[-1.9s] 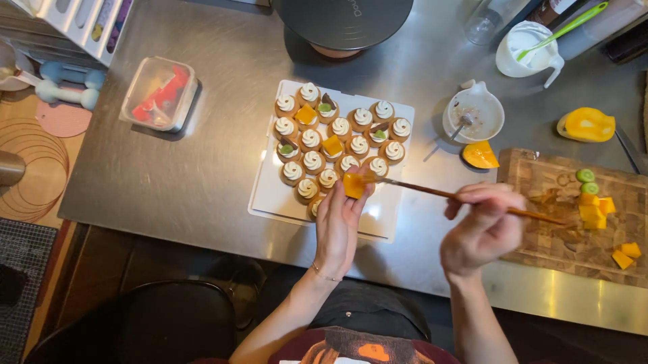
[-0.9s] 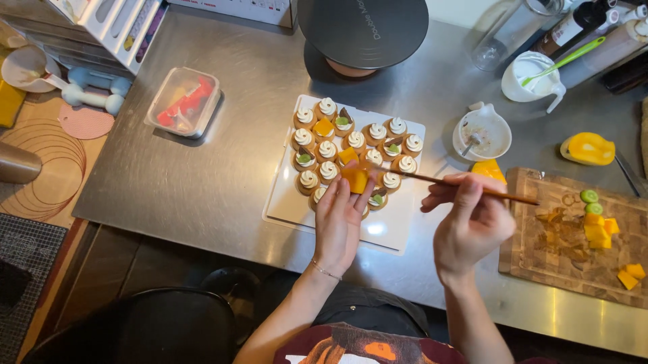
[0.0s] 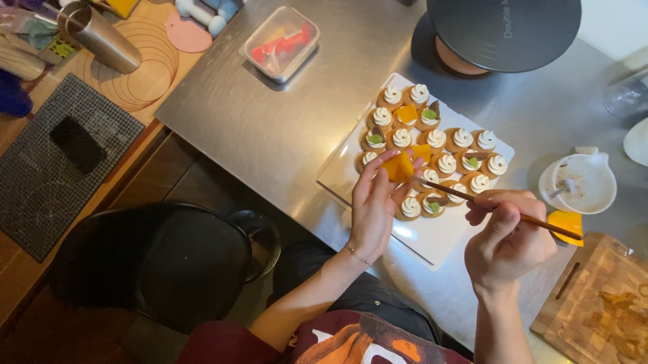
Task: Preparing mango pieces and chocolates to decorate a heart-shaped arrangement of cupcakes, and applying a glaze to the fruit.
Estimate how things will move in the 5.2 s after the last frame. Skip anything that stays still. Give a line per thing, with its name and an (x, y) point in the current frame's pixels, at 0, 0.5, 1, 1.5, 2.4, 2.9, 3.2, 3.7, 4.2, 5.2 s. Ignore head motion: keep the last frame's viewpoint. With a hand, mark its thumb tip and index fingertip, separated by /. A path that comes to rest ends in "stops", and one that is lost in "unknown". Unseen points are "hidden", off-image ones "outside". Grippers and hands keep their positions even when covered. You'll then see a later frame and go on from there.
thin wooden-handled brush: (493, 207) (596, 226) (623, 248) (625, 243) (614, 218) stops
mango cube: (399, 167) (415, 166) (449, 189) (454, 177) (461, 205) (480, 180) (501, 139) (488, 140) (492, 141) (483, 146)
left hand: (383, 168)/(398, 152) (410, 170)/(417, 150) (451, 198)/(451, 175) (458, 191)/(455, 163) (454, 218)/(455, 198) (444, 198)/(443, 177) (397, 171)/(397, 154) (339, 151)/(336, 137) (370, 162)/(371, 148) (362, 163)/(365, 150)
right hand: (508, 206)/(495, 202) (644, 234)/(599, 227) outside/(627, 248) outside/(627, 246) (472, 218)/(476, 196) (486, 186)/(494, 177) (502, 143)/(513, 134) (490, 143)/(499, 135) (493, 144)/(501, 137) (486, 149)/(494, 142)

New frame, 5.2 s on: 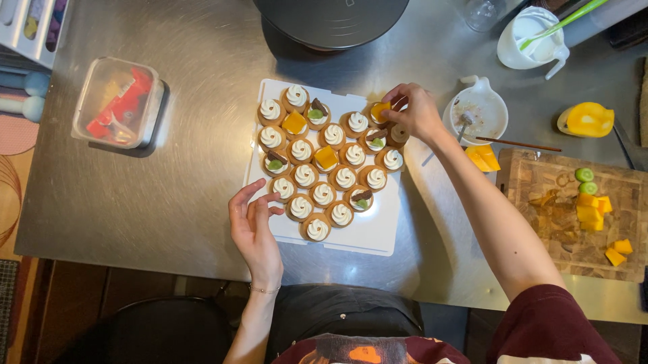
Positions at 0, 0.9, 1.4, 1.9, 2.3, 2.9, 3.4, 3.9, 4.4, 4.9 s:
thin wooden-handled brush: (512, 143) (512, 143) (512, 143) (512, 143) (512, 143) (615, 209) (615, 229) (606, 216) (515, 127) (508, 139)
mango cube: hidden hidden (587, 210) (596, 237) (525, 211) (465, 218) (465, 226) (450, 224) (437, 238) (411, 229)
left hand: (261, 201)/(258, 186) (377, 199)/(391, 189) (542, 241)/(541, 228) (574, 223)/(577, 229) (533, 221)/(525, 195) (480, 232)/(471, 203) (474, 243)/(472, 212) (456, 240)/(453, 211) (434, 251)/(437, 223) (404, 240)/(404, 208)
right hand: (384, 114)/(388, 104) outside (575, 214)/(595, 211) (618, 251)/(633, 229) (520, 161)/(539, 138) outside/(614, 201) (619, 223)/(590, 222) (596, 204)/(570, 206) (529, 120)/(519, 119) (418, 234)/(413, 212)

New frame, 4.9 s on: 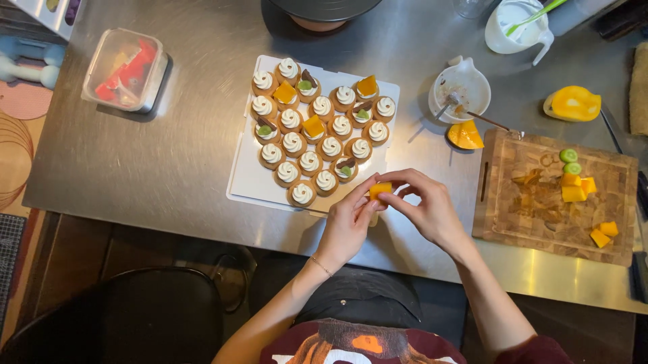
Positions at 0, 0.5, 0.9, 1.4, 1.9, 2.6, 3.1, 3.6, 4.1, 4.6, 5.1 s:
thin wooden-handled brush: (487, 120) (487, 120) (487, 120) (487, 120) (487, 120) (487, 120) (487, 120) (487, 120) (489, 114) (588, 109) (567, 181)
mango cube: (381, 191) (389, 132) (376, 129) (375, 131) (380, 128) stops
mango cube: (588, 185) (588, 185) (588, 185) (588, 185) (588, 185) (588, 185) (583, 187) (607, 221) (494, 189) (414, 178) (421, 184)
left hand: (375, 203)/(377, 175) (354, 179)/(344, 149) (320, 173)/(310, 151) (317, 176)/(307, 153) (330, 174)/(328, 155) (527, 222)/(538, 216) (538, 203)/(535, 181) (617, 234)/(640, 210) (501, 198)/(492, 178) (425, 193)/(413, 165) (429, 199)/(423, 169)
right hand: (386, 194)/(382, 174) (386, 142)/(390, 128) (376, 135)/(381, 124) (378, 136)/(377, 125) (478, 144)/(491, 127) (604, 203)/(623, 180) (578, 200)/(592, 181) (600, 225)/(581, 221) (489, 142)/(505, 117) (644, 96)/(603, 114) (607, 174)/(569, 180)

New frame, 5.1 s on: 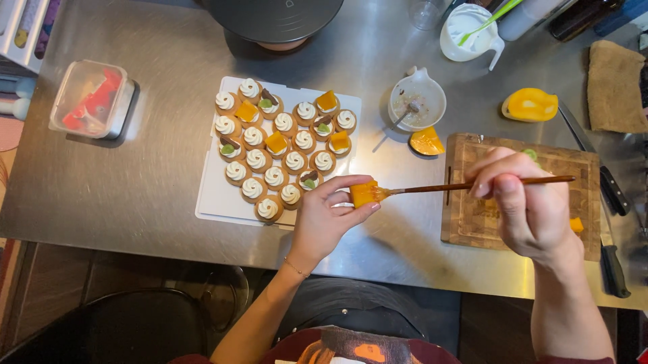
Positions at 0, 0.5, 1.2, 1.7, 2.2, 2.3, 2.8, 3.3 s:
thin wooden-handled brush: (474, 186) (502, 177) (471, 180) (478, 191) (481, 113) (449, 119) (424, 127) (424, 127)
mango cube: (364, 194) (373, 192) (367, 183) (359, 181) (322, 213) (324, 223) (301, 222) (257, 195)
left hand: (373, 208)/(367, 180) (383, 204)/(380, 177) (378, 198)/(372, 164) (367, 199)/(361, 163) (326, 226)/(325, 196) (327, 236)/(327, 206) (302, 238)/(302, 206) (257, 212)/(250, 182)
right hand: (505, 178)/(482, 184) (531, 173)/(504, 174) (512, 175)/(488, 175) (508, 191)/(487, 187) (515, 122)/(495, 128) (478, 112)/(466, 117) (359, 190)/(356, 182) (256, 204)/(256, 188)

